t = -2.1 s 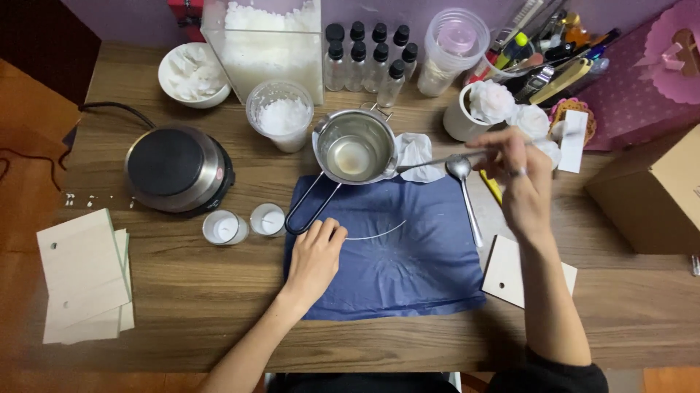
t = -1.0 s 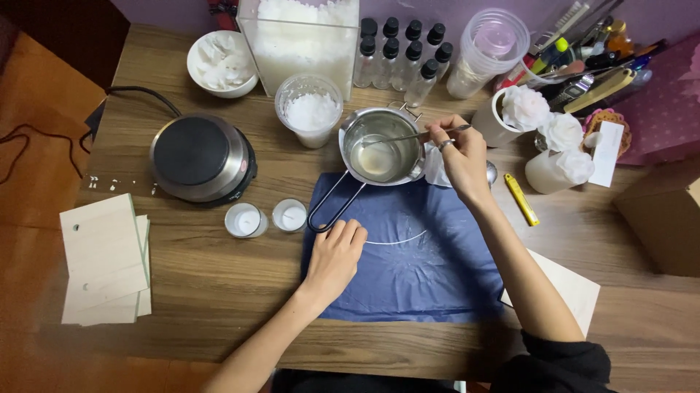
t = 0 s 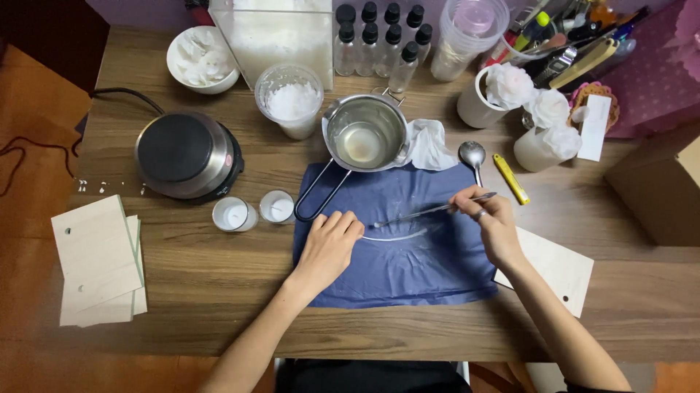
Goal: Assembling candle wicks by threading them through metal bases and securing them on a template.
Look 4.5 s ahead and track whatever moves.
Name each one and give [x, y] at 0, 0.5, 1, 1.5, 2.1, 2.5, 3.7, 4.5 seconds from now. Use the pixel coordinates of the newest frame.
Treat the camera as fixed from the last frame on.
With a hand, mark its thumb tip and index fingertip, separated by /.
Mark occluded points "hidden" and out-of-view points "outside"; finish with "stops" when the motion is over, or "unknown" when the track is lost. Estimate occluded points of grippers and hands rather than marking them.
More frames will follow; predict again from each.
thin metal stirring spoon: [434, 210] [430, 215] [449, 218] [443, 132] [430, 142] [425, 154] [444, 216] [447, 230]
left hand: [359, 234]/[357, 237] [359, 236]/[357, 237] [359, 236]/[357, 238] [324, 198]/[332, 179] [319, 201]/[323, 179] [324, 205]/[330, 183] [340, 210]/[335, 180] [361, 240]/[363, 237]
right hand: [456, 196]/[449, 201] [444, 202]/[439, 210] [462, 208]/[459, 214] [481, 126]/[467, 126] [461, 133]/[447, 140] [453, 143]/[442, 150] [482, 204]/[468, 212] [464, 226]/[454, 233]

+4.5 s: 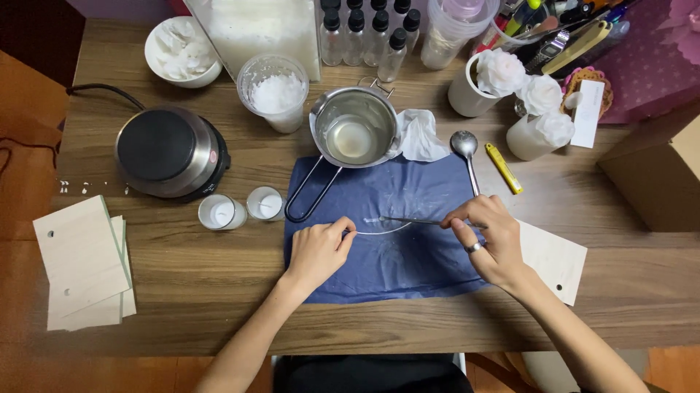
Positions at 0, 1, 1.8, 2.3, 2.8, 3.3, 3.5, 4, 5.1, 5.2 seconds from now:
thin metal stirring spoon: [433, 223] [450, 218] [436, 214] [464, 210] [455, 146] [392, 130] [392, 128] [442, 204] [462, 209] [465, 209]
right hand: [451, 218]/[441, 225] [472, 213]/[460, 219] [453, 203]/[443, 213] [489, 198]/[478, 207] [509, 143]/[493, 148] [418, 120]/[404, 127] [425, 121]/[411, 127] [480, 190]/[464, 195] [489, 198]/[476, 208] [493, 198]/[480, 208]

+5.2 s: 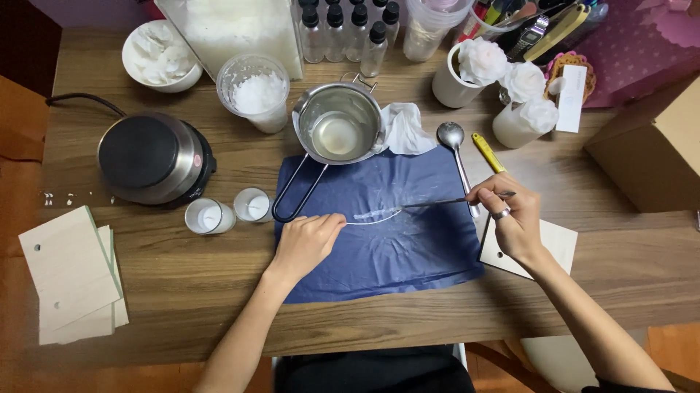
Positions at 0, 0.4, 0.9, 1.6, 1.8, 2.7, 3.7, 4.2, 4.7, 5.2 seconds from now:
thin metal stirring spoon: [453, 201] [450, 210] [429, 235] [439, 215] [449, 213] [457, 216] [440, 217] [436, 199] [447, 192] [445, 200]
steel melting pot with black handle: [338, 123] [338, 123] [338, 123] [338, 123] [338, 123] [245, 120] [108, 134] stops
left hand: [339, 224]/[342, 223] [339, 224]/[341, 223] [342, 223]/[343, 223] [322, 200]/[290, 146] [328, 186]/[288, 140] [230, 188]/[198, 171] [116, 202]/[79, 203] [340, 237]/[343, 230] [372, 227]/[374, 213] [382, 231]/[381, 205]
right hand: [479, 188]/[468, 199] [471, 206]/[462, 210] [450, 251]/[442, 247] [478, 221]/[459, 219] [485, 220]/[468, 220] [493, 222]/[477, 222] [473, 221]/[456, 222] [471, 194]/[451, 198] [477, 175]/[461, 184] [473, 187]/[455, 199]

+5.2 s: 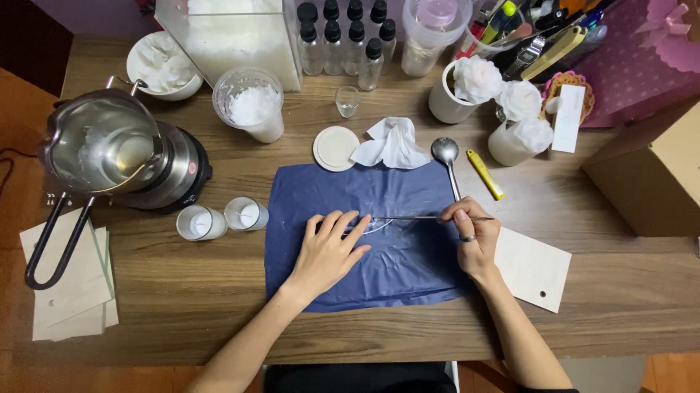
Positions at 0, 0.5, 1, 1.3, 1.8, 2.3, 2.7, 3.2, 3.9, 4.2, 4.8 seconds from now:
thin metal stirring spoon: [431, 218] [406, 228] [370, 242] [360, 255] [376, 257] [378, 241] [386, 241] [389, 241] [446, 226] [442, 222] [439, 224]
small white wax piece: hidden [342, 231] [321, 217] [324, 216] [320, 221] [136, 167] [95, 132] [134, 152] stops
left hand: [368, 246]/[369, 220] [361, 233]/[359, 230] [328, 215]/[336, 220] [326, 217]/[338, 226] [318, 216]/[329, 214] [108, 177]/[114, 181] [61, 138]/[69, 148] [70, 146]/[68, 127] [349, 236]/[358, 216] [389, 266]/[386, 241] [388, 272]/[379, 233]
right hand: [458, 207]/[441, 218] [448, 220]/[430, 227] [393, 257]/[382, 237] [381, 280]/[368, 270] [396, 279]/[380, 268] [404, 271]/[388, 258] [405, 264]/[391, 253] [405, 263]/[392, 252] [466, 238]/[458, 223] [465, 234]/[449, 220] [466, 238]/[446, 222]

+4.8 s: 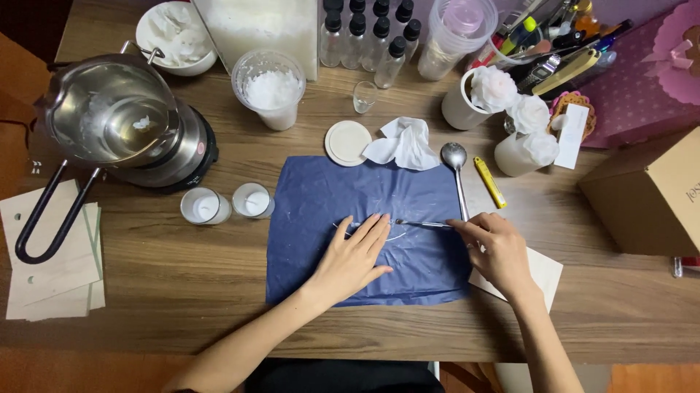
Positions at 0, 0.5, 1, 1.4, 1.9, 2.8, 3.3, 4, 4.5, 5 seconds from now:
left hand: [393, 268]/[387, 229] [390, 266]/[388, 229] [390, 264]/[388, 229] [389, 264]/[388, 230] [385, 256]/[389, 230] [377, 237]/[385, 218] stops
right hand: [469, 241]/[452, 224] [462, 235]/[449, 222] [459, 229]/[446, 222] [463, 231]/[448, 219] [459, 230]/[445, 219] stops

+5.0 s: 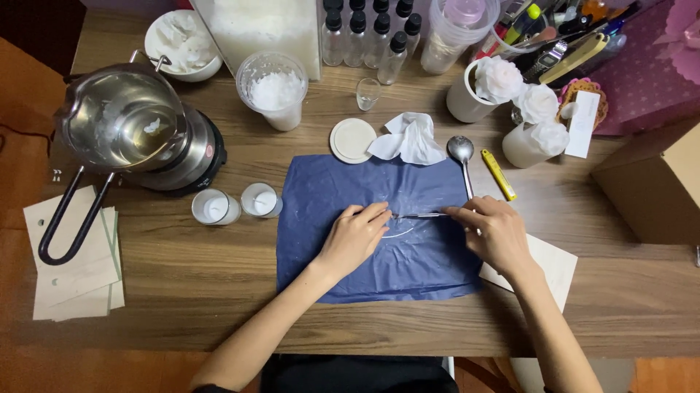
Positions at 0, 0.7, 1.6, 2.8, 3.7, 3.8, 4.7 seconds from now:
thin metal stirring spoon: [441, 215] [438, 214] [436, 214] [431, 213] [426, 213] stops
left hand: [387, 227]/[391, 215] [386, 228]/[387, 211] [383, 226]/[386, 214] [375, 227]/[380, 216] stops
right hand: [464, 221]/[449, 215] [463, 221]/[445, 214] [461, 218]/[444, 211] [453, 218]/[436, 213] [449, 217]/[433, 212] [451, 216]/[434, 212] [443, 218]/[419, 210]

